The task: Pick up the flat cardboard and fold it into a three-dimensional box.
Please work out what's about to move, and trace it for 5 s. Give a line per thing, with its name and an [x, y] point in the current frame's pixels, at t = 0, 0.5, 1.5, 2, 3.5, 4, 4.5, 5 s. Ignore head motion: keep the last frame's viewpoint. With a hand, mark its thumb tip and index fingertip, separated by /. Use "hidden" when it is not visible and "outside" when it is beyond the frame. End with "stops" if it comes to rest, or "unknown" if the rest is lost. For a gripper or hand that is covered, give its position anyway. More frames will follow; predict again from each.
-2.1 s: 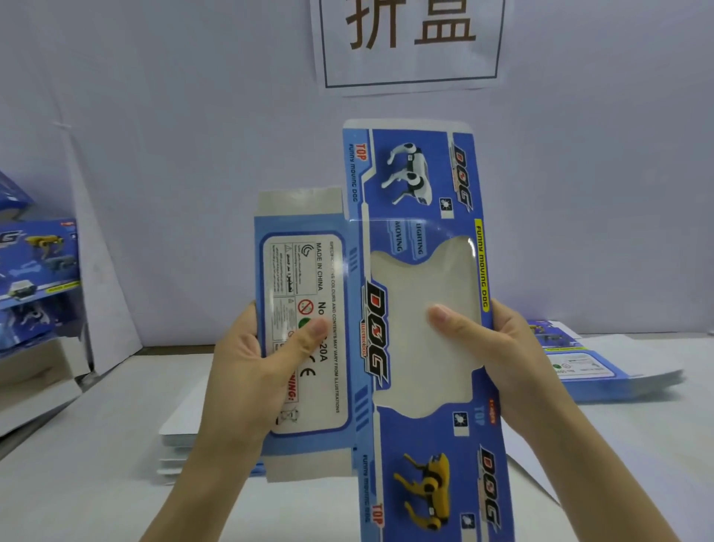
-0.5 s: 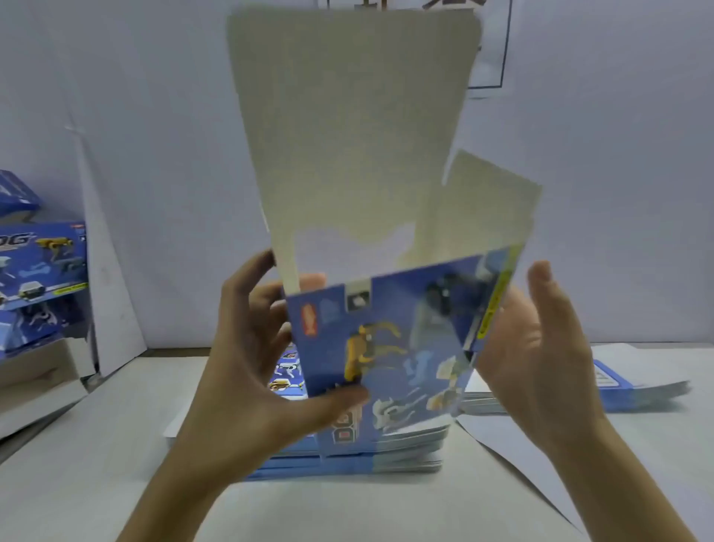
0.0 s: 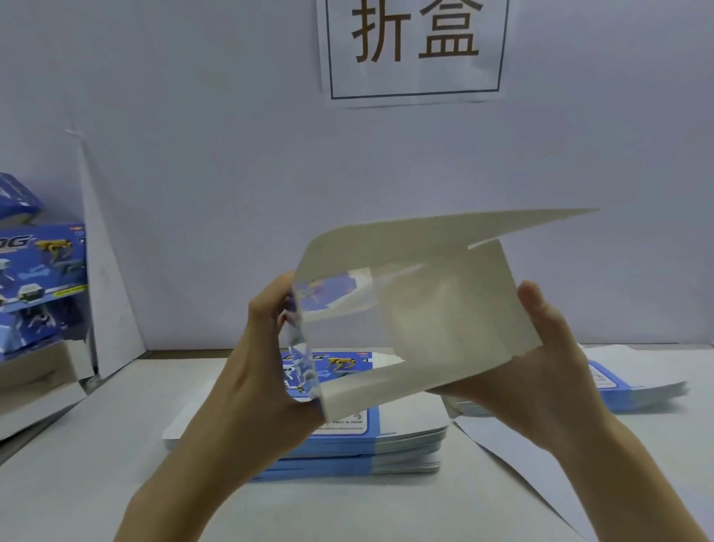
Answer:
blue toy dog carton: [392, 336] [403, 357] [412, 318] [383, 341] [368, 357] [374, 310] [361, 333] [379, 338]

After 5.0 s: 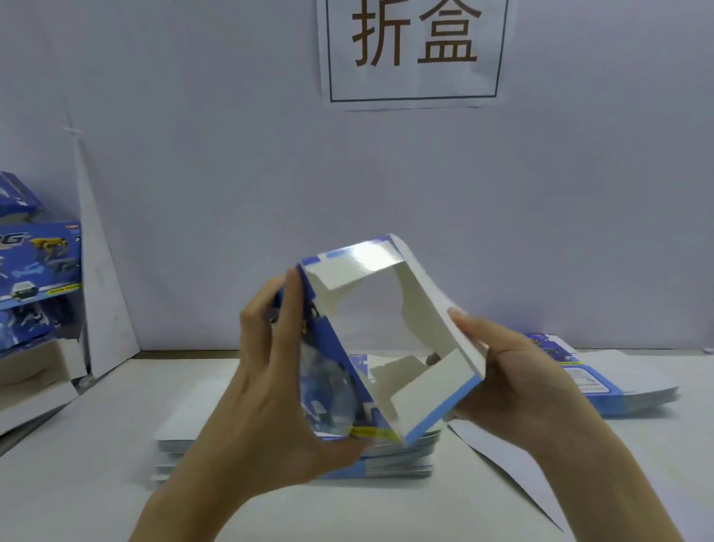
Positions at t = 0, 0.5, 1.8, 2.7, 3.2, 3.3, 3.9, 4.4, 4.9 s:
blue toy dog carton: [374, 341] [358, 333] [335, 346] [331, 349] [338, 357] [333, 341] [373, 345] [367, 332] [362, 319]
left hand: [372, 410]/[314, 256] [374, 429]/[312, 250] [376, 420]/[350, 273] [382, 422]/[335, 269] [386, 436]/[353, 285] [393, 411]/[339, 267] [360, 400]/[321, 293] unknown
right hand: [446, 323]/[424, 320] [512, 272]/[532, 223] [439, 297]/[427, 258] [360, 396]/[377, 267] [366, 392]/[376, 273] [376, 391]/[403, 255] [378, 406]/[396, 275] unknown

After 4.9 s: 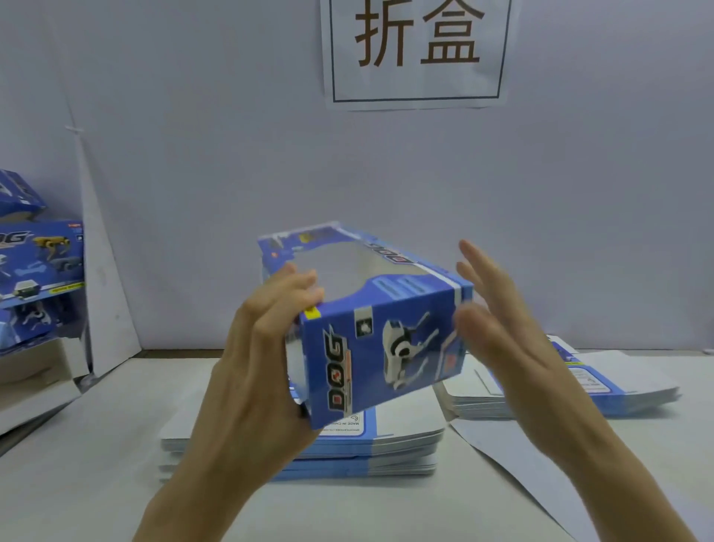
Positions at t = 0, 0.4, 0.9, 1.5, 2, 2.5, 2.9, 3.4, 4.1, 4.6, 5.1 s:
blue toy dog carton: [368, 318] [380, 272] [331, 306] [384, 346] [374, 376] [375, 393] [375, 375] [382, 389] [370, 395] [384, 381] [385, 384]
left hand: [357, 381]/[326, 298] [304, 358]/[298, 287] [342, 339]/[338, 313] [326, 336]/[328, 293] [323, 331]/[317, 330] [328, 334]/[322, 331] [303, 321]/[311, 325] [306, 362]/[312, 351] [294, 332]/[282, 345] [330, 325]/[336, 309] [390, 411]/[360, 347]
right hand: [439, 307]/[449, 233] [409, 354]/[428, 276] [362, 405]/[371, 317] [431, 336]/[419, 328] [429, 311]/[417, 344] [436, 393]/[424, 380] [456, 322]/[460, 316] [443, 333]/[444, 339] [427, 334]/[431, 337] [449, 330]/[467, 291] [451, 352]/[437, 324]

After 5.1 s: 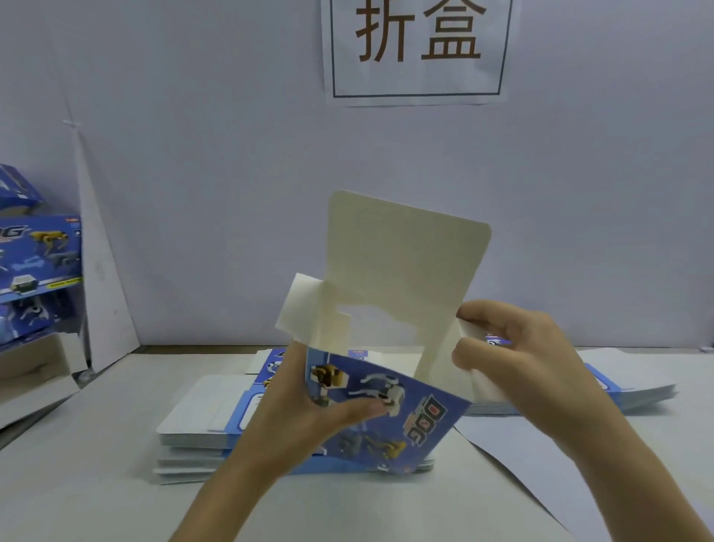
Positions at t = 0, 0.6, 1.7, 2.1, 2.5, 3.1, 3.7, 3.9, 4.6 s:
blue toy dog carton: [385, 380] [384, 373] [359, 373] [373, 370] [384, 371] [383, 370] [331, 353] [332, 359] [357, 335]
left hand: [390, 406]/[359, 342] [375, 382]/[348, 296] [390, 433]/[299, 304] [389, 434]/[311, 314] [405, 448]/[338, 314] [398, 448]/[333, 314] [380, 387]/[269, 279] [386, 359]/[263, 284] [323, 327]/[328, 331]
right hand: [451, 348]/[437, 319] [503, 277]/[481, 280] [426, 345]/[420, 341] [470, 309]/[472, 293] [497, 302]/[492, 282] [474, 320]/[468, 300] [452, 326]/[438, 296] [348, 436]/[362, 305] [383, 371]/[406, 299]

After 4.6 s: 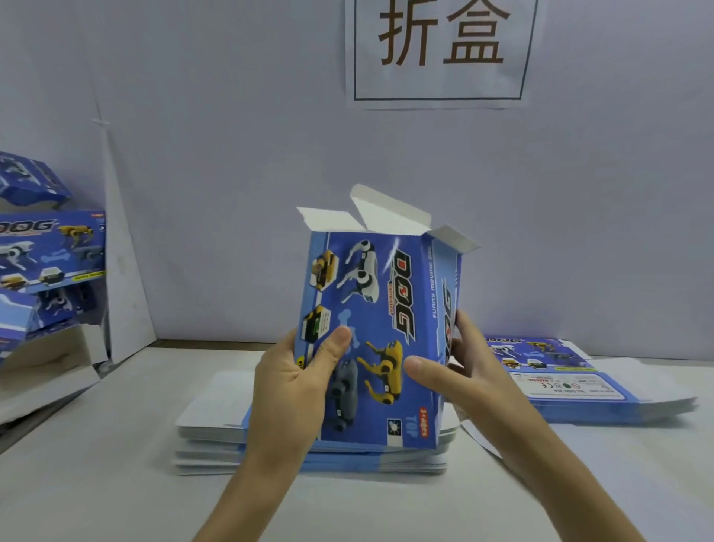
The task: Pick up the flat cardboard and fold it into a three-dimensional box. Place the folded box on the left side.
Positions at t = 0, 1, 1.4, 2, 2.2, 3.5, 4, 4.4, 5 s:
blue toy dog carton: [377, 335] hidden hidden hidden [378, 323] [147, 350] stops
blue toy dog carton: [318, 413] [318, 413] [318, 413] [318, 413] [318, 413] [318, 413] [321, 400] [328, 275] [396, 318]

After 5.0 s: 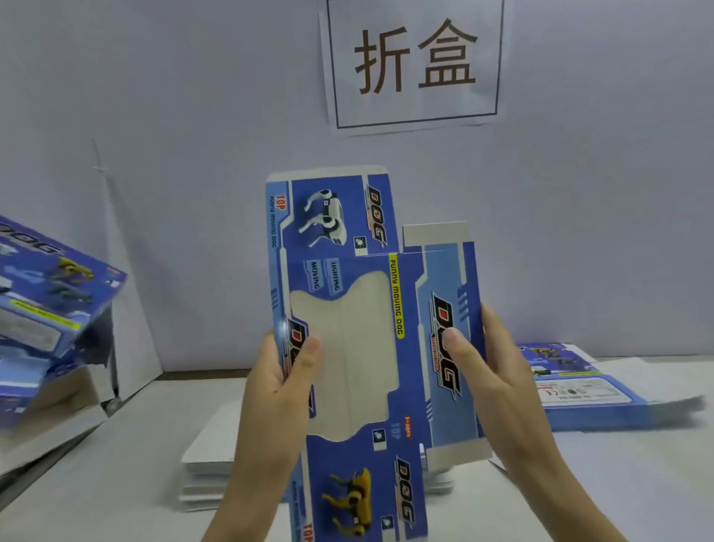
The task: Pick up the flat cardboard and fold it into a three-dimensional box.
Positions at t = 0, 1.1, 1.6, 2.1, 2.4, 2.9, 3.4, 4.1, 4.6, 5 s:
blue toy dog carton: [374, 346] [384, 365] [386, 369] [387, 366] [385, 359] [389, 323] [356, 359] [378, 354] [402, 358] [408, 380]
left hand: [311, 337]/[314, 321] [329, 368]/[307, 340] [324, 372]/[317, 342] [327, 368]/[325, 344] [319, 368]/[316, 341] [377, 363]/[330, 299] [370, 382]/[363, 339] [359, 445]/[316, 309] [367, 442]/[336, 324] [386, 460]/[362, 333]
right hand: [452, 331]/[451, 296] [438, 358]/[418, 359] [438, 364]/[426, 348] [443, 361]/[431, 341] [437, 362]/[428, 341] [410, 349]/[411, 314] [406, 386]/[386, 322] [434, 377]/[423, 334] [503, 317]/[439, 309] [462, 371]/[418, 341]

